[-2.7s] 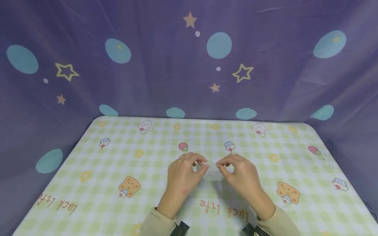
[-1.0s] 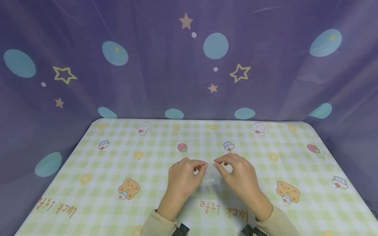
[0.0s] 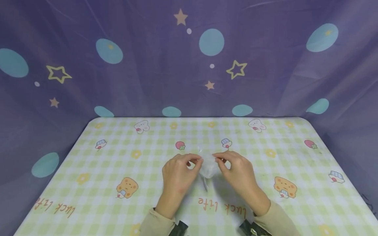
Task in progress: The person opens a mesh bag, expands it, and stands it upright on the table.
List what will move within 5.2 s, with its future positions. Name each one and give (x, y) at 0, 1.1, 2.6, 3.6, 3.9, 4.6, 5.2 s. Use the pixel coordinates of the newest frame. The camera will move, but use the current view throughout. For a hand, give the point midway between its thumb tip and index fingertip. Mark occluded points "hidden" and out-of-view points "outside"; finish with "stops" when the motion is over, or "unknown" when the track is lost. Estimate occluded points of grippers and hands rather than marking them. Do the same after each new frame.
small translucent white mesh bag: (207, 166) (207, 167) (207, 166) (206, 166) (205, 165) (203, 156) (201, 149)
left hand: (197, 158) (193, 160) (197, 158) (198, 160) (194, 158) (186, 150) (184, 149)
right hand: (211, 158) (212, 159) (209, 159) (208, 160) (208, 158) (211, 155) (204, 162)

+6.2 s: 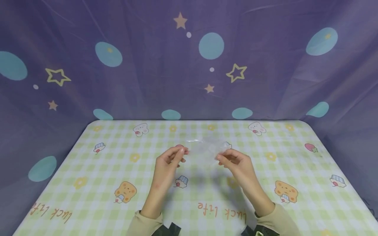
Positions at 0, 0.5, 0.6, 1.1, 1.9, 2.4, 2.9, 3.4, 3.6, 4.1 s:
small translucent white mesh bag: (203, 151) (202, 157) (202, 157) (203, 164) (207, 171) (207, 171) (206, 172) (206, 173) (206, 171) (206, 168)
left hand: (182, 149) (179, 149) (179, 149) (187, 153) (196, 163) (198, 163) (194, 167) (198, 160) (198, 159) (195, 158)
right hand: (213, 157) (212, 159) (212, 159) (211, 162) (215, 161) (205, 162) (210, 162) (206, 154) (208, 155) (209, 158)

